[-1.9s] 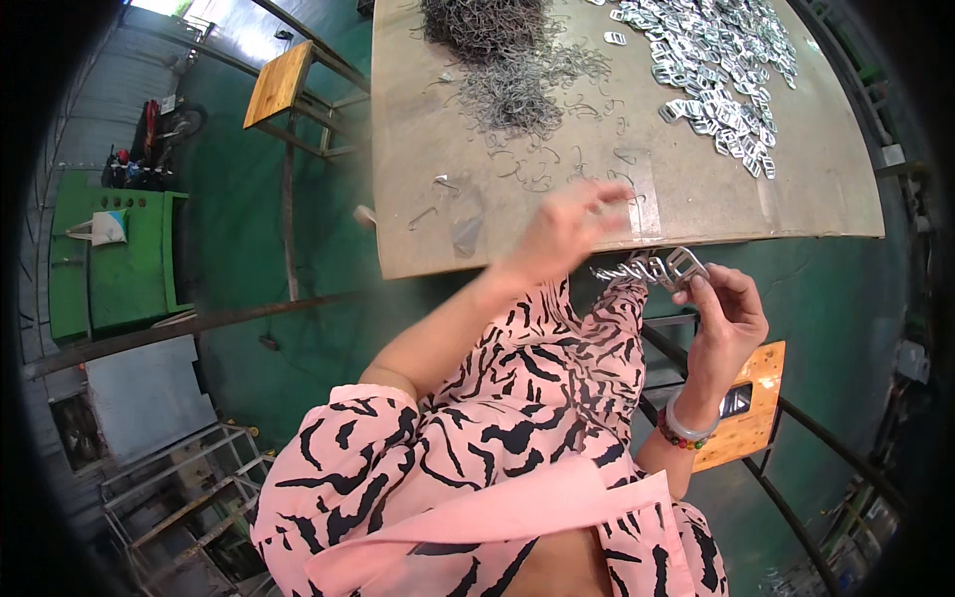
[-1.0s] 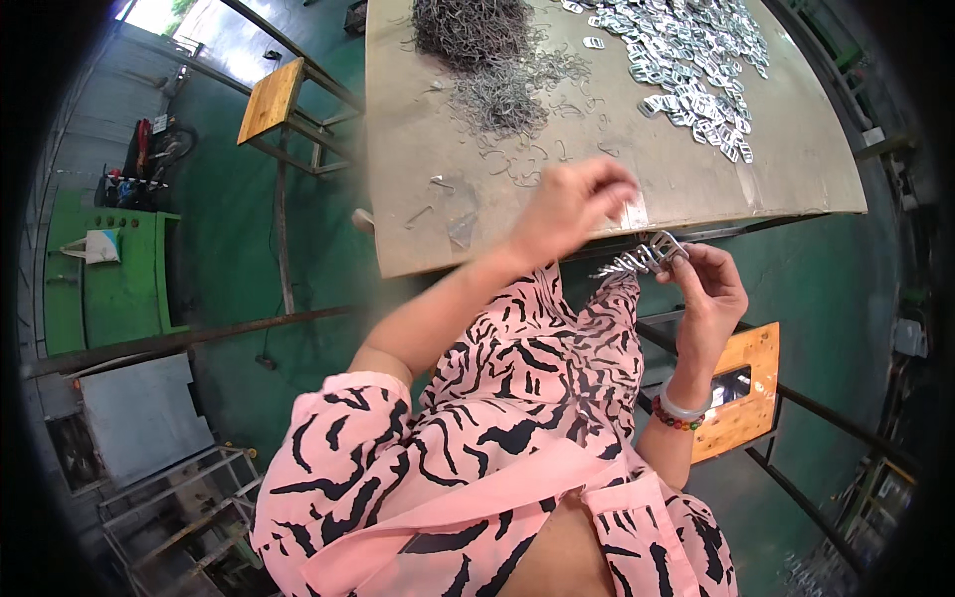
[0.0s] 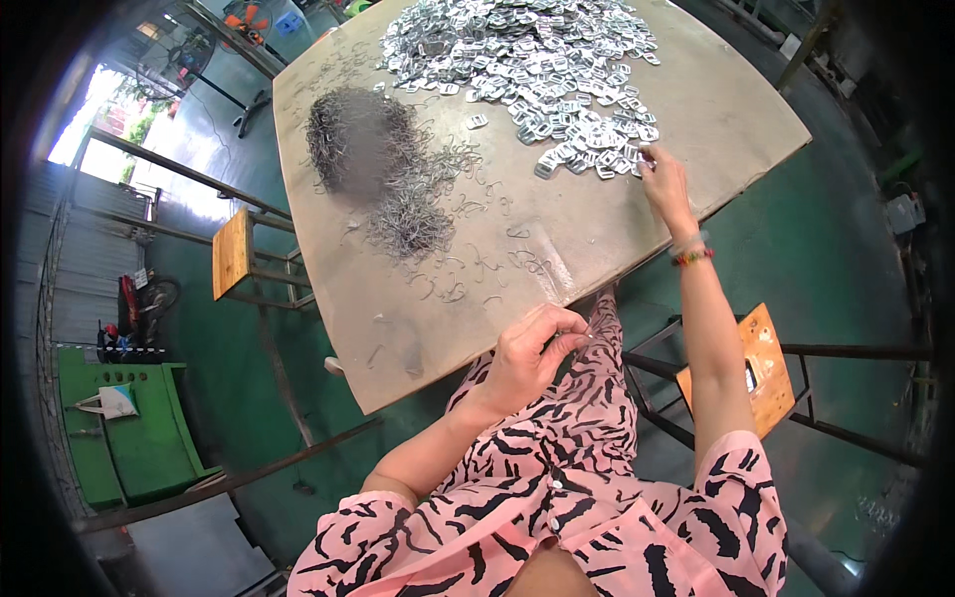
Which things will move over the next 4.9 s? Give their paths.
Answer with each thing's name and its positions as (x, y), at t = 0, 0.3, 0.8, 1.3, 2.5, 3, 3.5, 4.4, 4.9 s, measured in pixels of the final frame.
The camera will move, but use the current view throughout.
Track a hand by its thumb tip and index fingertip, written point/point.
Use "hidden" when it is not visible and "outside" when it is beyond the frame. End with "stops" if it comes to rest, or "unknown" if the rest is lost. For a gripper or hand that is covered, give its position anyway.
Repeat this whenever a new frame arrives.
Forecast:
chain of silver buckles and wire hooks: (566, 329) (568, 324) (571, 316) (566, 316) (571, 337) (581, 315) (590, 316) (596, 298) (562, 311)
silver metal buckle: (645, 158) (652, 155) (583, 291) (573, 307) (578, 312) (589, 310) hidden hidden hidden
silver metal buckle: hidden hidden (654, 160) (654, 160) (654, 160) (654, 160) (654, 160) (602, 288) (577, 300)
left hand: (573, 332)/(572, 327) (568, 334)/(571, 327) (572, 327)/(568, 317) (559, 320)/(554, 305) (565, 330)/(562, 318) (580, 312)/(573, 299) (575, 309)/(574, 303) (591, 314)/(588, 304) (475, 197)/(473, 190)
right hand: (641, 163)/(640, 151) (640, 171)/(640, 153) (597, 286)/(592, 270) (592, 310)/(594, 298) (590, 322)/(597, 308) (593, 317)/(598, 308) (645, 180)/(634, 186) (618, 299)/(620, 279) (597, 309)/(596, 291)

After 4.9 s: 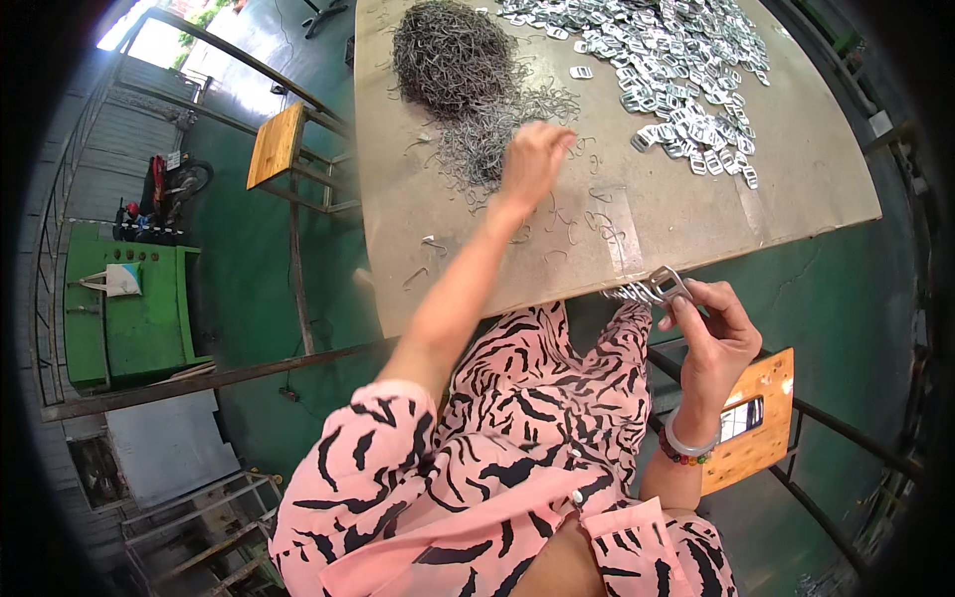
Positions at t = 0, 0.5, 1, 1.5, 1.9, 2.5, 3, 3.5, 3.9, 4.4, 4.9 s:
chain of silver buckles and wire hooks: (646, 290) (643, 309) (666, 310) (667, 298) (675, 298) (688, 297) (631, 310) (642, 309) (639, 315) hidden hidden
silver metal buckle: (667, 284) (670, 296) (670, 309) hidden hidden hidden hidden hidden hidden hidden hidden
silver metal buckle: (751, 178) (751, 178) (751, 178) (751, 178) (735, 164) (696, 287) (665, 301) (669, 299) (658, 306) hidden hidden
left hand: (572, 145)/(572, 137) (561, 132)/(562, 126) (653, 326)/(656, 317) (648, 298)/(654, 294) (654, 313)/(663, 307) (671, 315)/(674, 306) (606, 252)/(613, 238) (556, 188)/(557, 182) (644, 284)/(645, 270) (654, 312)/(657, 302) (647, 314)/(654, 309)
right hand: (680, 299)/(686, 281) (683, 306)/(688, 293) (679, 315)/(686, 305) (739, 257)/(732, 247) (737, 175)/(736, 152) (705, 301)/(716, 279) (680, 311)/(691, 294) (683, 307)/(691, 294) (671, 312)/(680, 299) (664, 315)/(673, 309) (761, 183)/(763, 183)

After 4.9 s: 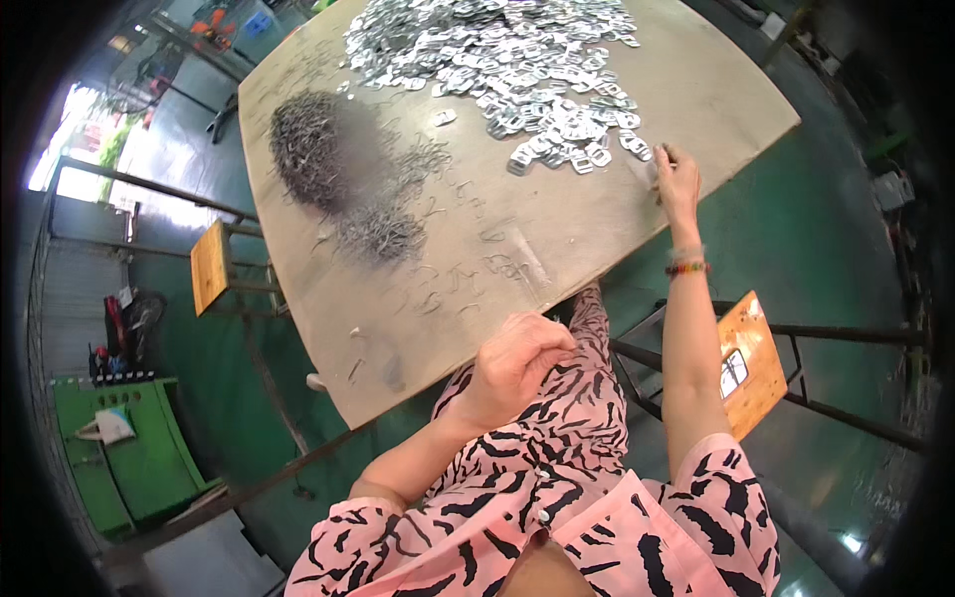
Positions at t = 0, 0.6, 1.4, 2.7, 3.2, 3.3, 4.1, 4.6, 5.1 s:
chain of silver buckles and wire hooks: hidden hidden (601, 286) (586, 330) (592, 330) (593, 331) (588, 281) (580, 264) (634, 245)
silver metal buckle: (655, 161) (598, 264) (558, 313) (593, 362) (588, 369) (590, 372) (624, 309) hidden hidden
left hand: (559, 345)/(561, 340) (582, 341)/(578, 332) (550, 336)/(543, 327) (431, 262)/(429, 258) (417, 266)/(416, 257) (425, 266)/(423, 257) (383, 243)/(381, 232) (620, 265)/(620, 240) (832, 332)/(824, 304)
right hand: (659, 152)/(664, 150) (619, 260)/(620, 244) (584, 317)/(594, 297) (616, 357)/(624, 349) (617, 367)/(624, 350) (618, 368)/(627, 350) (650, 314)/(650, 286) (676, 316)/(679, 283) (799, 376)/(808, 352)

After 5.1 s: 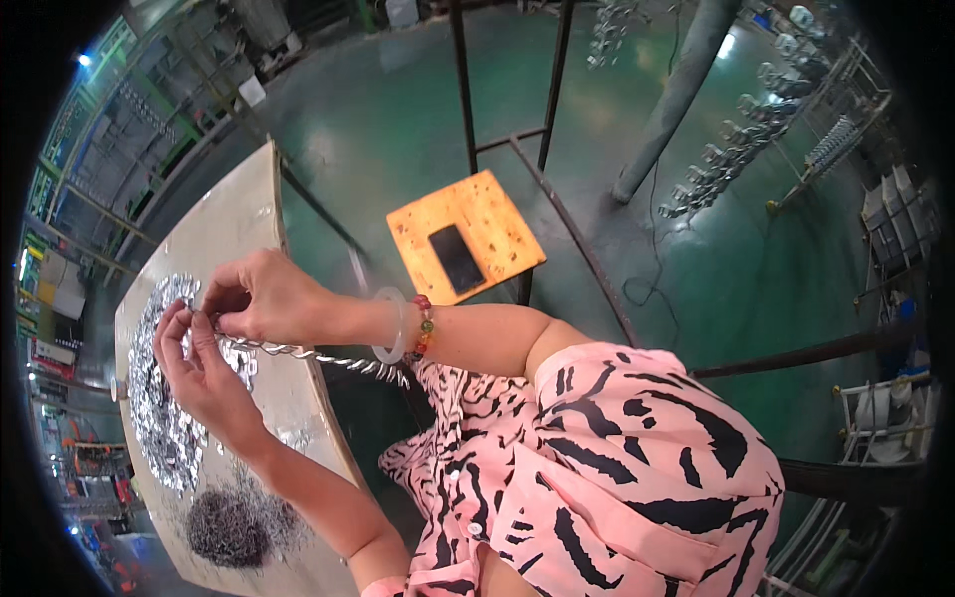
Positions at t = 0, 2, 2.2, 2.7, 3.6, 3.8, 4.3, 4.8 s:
chain of silver buckles and wire hooks: (298, 354) hidden (719, 162) (719, 162) hidden hidden hidden hidden
short chain of silver buckles and wire hooks: hidden hidden hidden hidden hidden (509, 310) (313, 451) (294, 458)
left hand: (194, 313)/(195, 310) (314, 369)/(316, 354) (319, 366)/(321, 351) (319, 369)/(319, 355) (328, 373)/(329, 362) (402, 366)/(398, 358) (316, 457)/(307, 457) (291, 458)/(284, 457)

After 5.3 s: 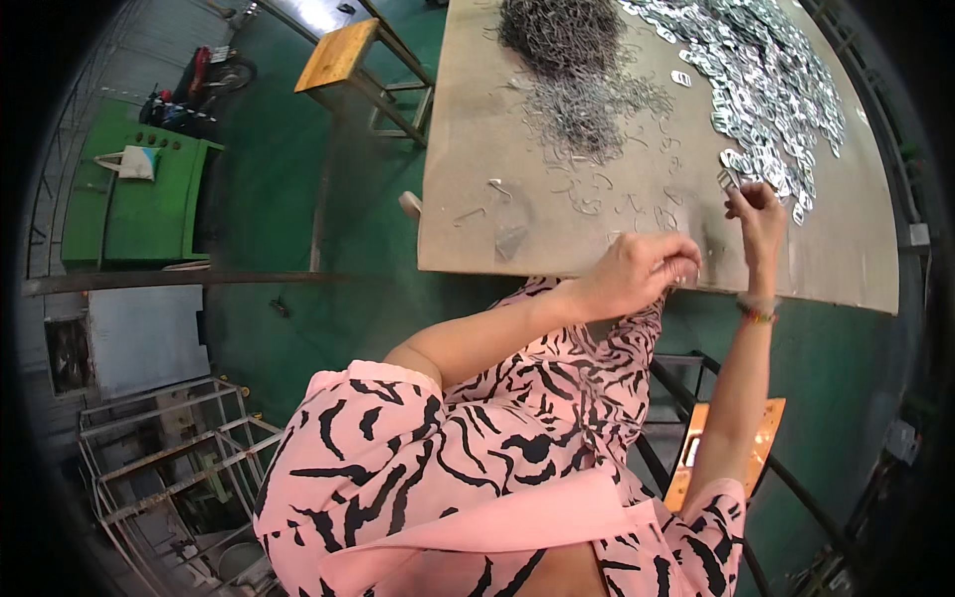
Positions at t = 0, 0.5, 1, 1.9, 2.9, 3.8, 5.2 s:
short chain of silver buckles and wire hooks: (675, 284) (705, 288) (696, 294) (705, 321) hidden (713, 296) (679, 327)
silver metal buckle: (728, 181) (717, 273) (712, 284) (725, 323) hidden hidden hidden
left hand: (687, 268)/(691, 259) (697, 286)/(700, 277) (578, 165)/(571, 157) (705, 308)/(706, 294) (697, 317)/(702, 312) (694, 309)/(694, 301) (626, 223)/(630, 216)
right hand: (731, 191)/(737, 192) (725, 284)/(735, 272) (717, 297)/(726, 288) (711, 320)/(719, 311) (762, 179)/(768, 181) (729, 307)/(740, 290) (701, 335)/(713, 322)

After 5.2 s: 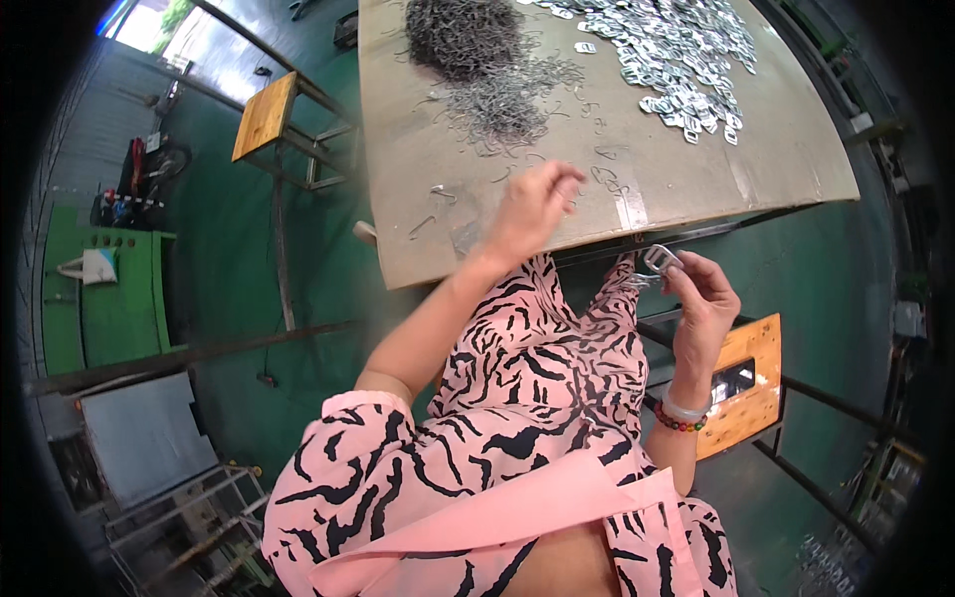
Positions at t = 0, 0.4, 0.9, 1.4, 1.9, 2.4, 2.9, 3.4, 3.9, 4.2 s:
short chain of silver buckles and wire hooks: (651, 269) (662, 262) (662, 254) (682, 245) (702, 236) (661, 243) (670, 259) (672, 265) stops
silver metal buckle: (691, 136) (691, 136) (691, 136) (705, 149) (707, 227) (677, 239) (682, 252) hidden hidden hidden
left hand: (572, 187)/(573, 181) (653, 268)/(655, 257) (650, 250)/(655, 242) (669, 263)/(672, 254) (691, 247)/(693, 239) (595, 148)/(590, 139) (561, 114)/(555, 109) (679, 263)/(677, 253) (669, 270)/(675, 262) (665, 265)/(674, 254)
right hand: (675, 269)/(681, 253) (667, 266)/(674, 257) (712, 175)/(708, 155) (703, 151)/(702, 137) (717, 242)/(724, 219) (690, 253)/(697, 233) (694, 264)/(700, 247) (681, 275)/(687, 262) stops

